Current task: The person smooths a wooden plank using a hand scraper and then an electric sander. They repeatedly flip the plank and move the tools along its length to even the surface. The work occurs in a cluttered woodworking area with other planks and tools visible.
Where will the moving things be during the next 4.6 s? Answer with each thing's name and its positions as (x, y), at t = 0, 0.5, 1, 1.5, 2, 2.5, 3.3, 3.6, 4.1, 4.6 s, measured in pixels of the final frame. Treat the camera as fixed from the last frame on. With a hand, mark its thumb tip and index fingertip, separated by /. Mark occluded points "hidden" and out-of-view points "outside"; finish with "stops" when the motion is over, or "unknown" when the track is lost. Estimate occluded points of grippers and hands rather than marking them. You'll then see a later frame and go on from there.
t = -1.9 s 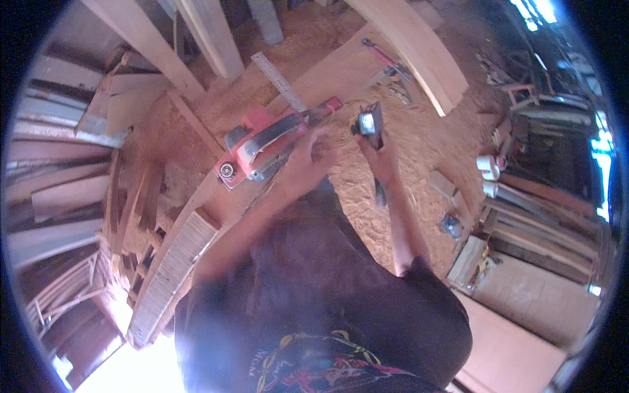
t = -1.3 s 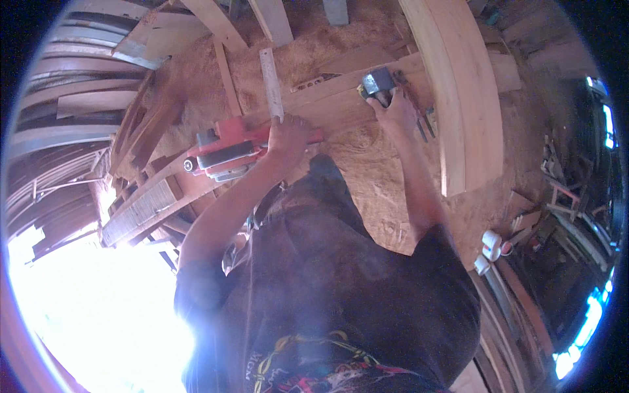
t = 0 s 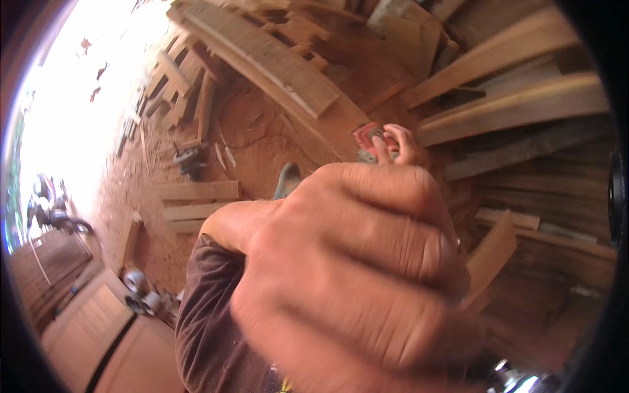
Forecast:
red electric hand planer: (374, 140) (374, 140) (374, 140) (374, 140) (374, 140) (378, 159) (373, 152) (348, 124) (281, 66) (338, 110)
thick rough wooden plank: (265, 54) (254, 41) (263, 81) (250, 89) (208, 24) (201, 14) (258, 69) stops
left hand: (423, 345)/(460, 314) (155, 309)/(95, 233) (271, 127)/(267, 127) (289, 155)/(295, 156) (207, 65)/(221, 45) (206, 46)/(215, 32) (327, 134)/(284, 109) (292, 154)/(259, 139) (238, 175)/(223, 179) (212, 186)/(209, 191)
right hand: (378, 139)/(388, 128) (317, 114)/(327, 78) (298, 147)/(287, 156) (303, 170)/(304, 169) (358, 121)/(360, 113) (383, 150)/(393, 141) (386, 154)/(380, 168) (355, 121)/(360, 138) (278, 47)/(279, 62) (352, 107)/(357, 125)

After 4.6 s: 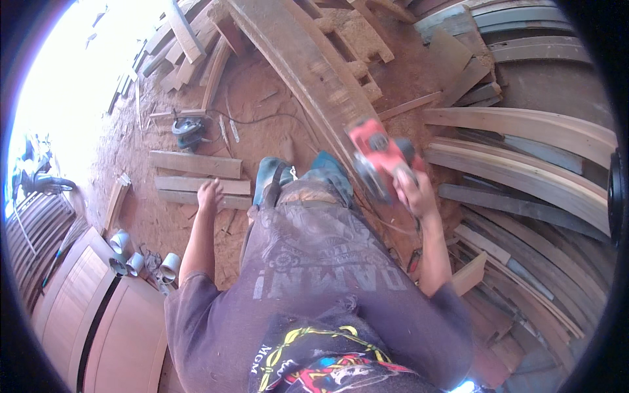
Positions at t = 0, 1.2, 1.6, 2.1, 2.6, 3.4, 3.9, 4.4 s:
red electric hand planer: (383, 162) (392, 171) (350, 92) outside (385, 149) outside (330, 94) (326, 86)
left hand: (218, 177)/(213, 177) (261, 65)/(260, 68) (266, 58)/(271, 63) (280, 61)/(278, 63) (269, 53)/(276, 59) (276, 66)/(276, 69) (274, 52)/(279, 59) (280, 57)/(283, 64)
right hand: (400, 169)/(396, 184) (405, 180)/(403, 196) (366, 105)/(361, 120) outside (402, 165)/(401, 182) outside/(263, 2) (349, 94)/(351, 116) (349, 90)/(353, 113)

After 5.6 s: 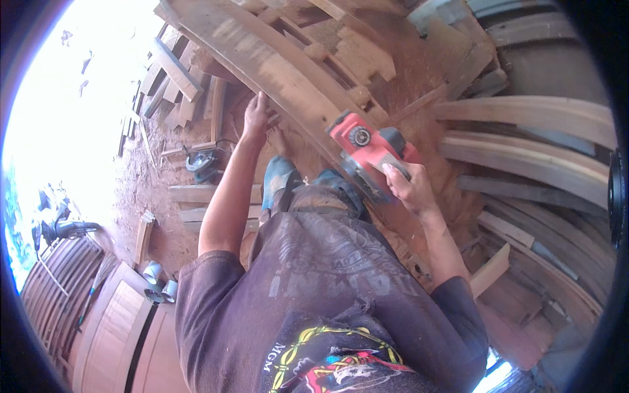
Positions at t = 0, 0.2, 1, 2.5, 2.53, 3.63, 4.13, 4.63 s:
red electric hand planer: (374, 159) (324, 107) (358, 158) (395, 189) (392, 184) (262, 75) (353, 158) (295, 94)
left hand: (263, 92)/(269, 94) (270, 99)/(272, 99) (264, 93)/(268, 93) (242, 77)/(249, 80) (240, 75)/(248, 78) (259, 78)/(264, 76) (246, 203)/(252, 204) (215, 124)/(218, 121)
right hand: (387, 167)/(381, 169) (335, 108)/(335, 121) (374, 164)/(375, 174) (411, 197)/(413, 212) (408, 193)/(410, 208) (261, 54)/(278, 71) (371, 163)/(374, 182) (291, 67)/(310, 92)

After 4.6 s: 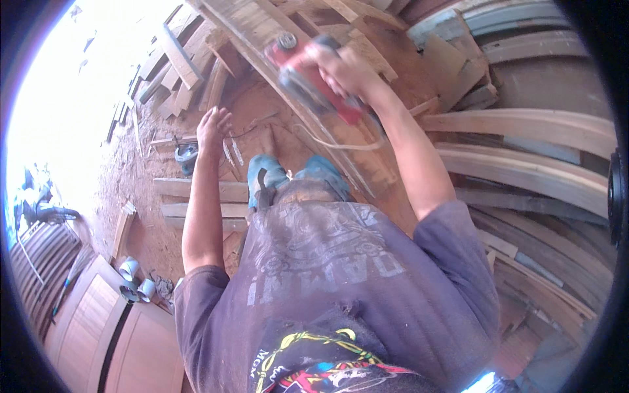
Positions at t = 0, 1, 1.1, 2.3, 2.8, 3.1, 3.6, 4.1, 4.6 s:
red electric hand planer: (310, 77) (308, 63) (279, 36) (306, 94) (359, 137) (404, 200) (377, 146) (297, 48) outside
left hand: (215, 108)/(217, 107) (256, 71)/(253, 73) (260, 73)/(259, 74) (227, 180)/(234, 180) (230, 96)/(232, 95) (248, 69)/(252, 70) (241, 50)/(250, 59) (251, 64)/(256, 67) (258, 66)/(255, 67)
right hand: (311, 51)/(324, 78) (321, 56)/(326, 80) (284, 20)/(286, 40) (313, 77)/(316, 94) (373, 130)/(376, 150) (422, 208)/(420, 222) (391, 153)/(391, 172) (305, 40)/(310, 60) outside

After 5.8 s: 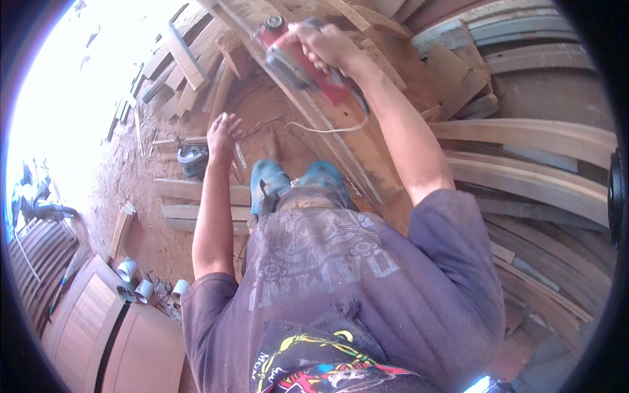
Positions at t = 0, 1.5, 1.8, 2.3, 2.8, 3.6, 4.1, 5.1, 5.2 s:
red electric hand planer: (300, 61) (282, 7) (285, 8) (419, 206) (421, 229) (403, 236) (399, 228) (403, 206) (403, 204)
thick rough wooden plank: (319, 103) (319, 103) (319, 103) (324, 85) (335, 97) (297, 74) (292, 91) (304, 106) (318, 102)
left hand: (224, 114)/(226, 112) (291, 86)/(285, 84) (290, 79)/(283, 82) (301, 105)/(330, 55) (320, 119)/(301, 75) (250, 165)/(251, 169) (269, 178)/(270, 181) (335, 169)/(341, 165) (335, 180)/(346, 164)
right hand: (293, 27)/(291, 47) outside outside (440, 217)/(424, 228) (432, 241)/(416, 243) (402, 246)/(397, 234) (395, 233)/(393, 228) (408, 206)/(403, 207) (409, 204)/(402, 205)

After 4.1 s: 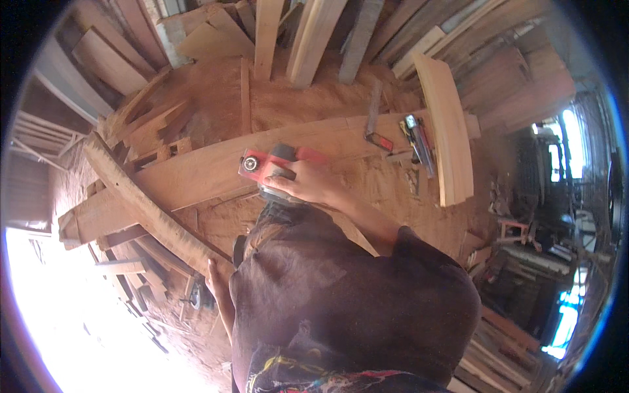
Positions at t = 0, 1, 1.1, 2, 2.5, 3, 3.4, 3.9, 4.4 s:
red electric hand planer: (277, 172) (263, 157) (262, 155) (262, 159) (261, 160) (272, 151) (232, 168) (163, 192) (197, 174)
thick rough wooden plank: (149, 216) (144, 222) (132, 221) (80, 232) (97, 251) (154, 203) (149, 201) stops
left hand: (207, 261)/(217, 259) (192, 220)/(199, 208) (180, 235)/(180, 216) (105, 271)/(92, 248) (114, 284)/(102, 262) (231, 192)/(192, 209) (239, 221)/(211, 242) (209, 242)/(200, 260) (148, 227)/(151, 234)
right hand: (270, 183)/(282, 175) (260, 153)/(269, 155) (260, 151)/(268, 154) (259, 153)/(269, 157) (260, 157)/(270, 161) (276, 145)/(285, 154) (233, 162)/(252, 164) (141, 192)/(151, 197) (199, 165)/(212, 168)

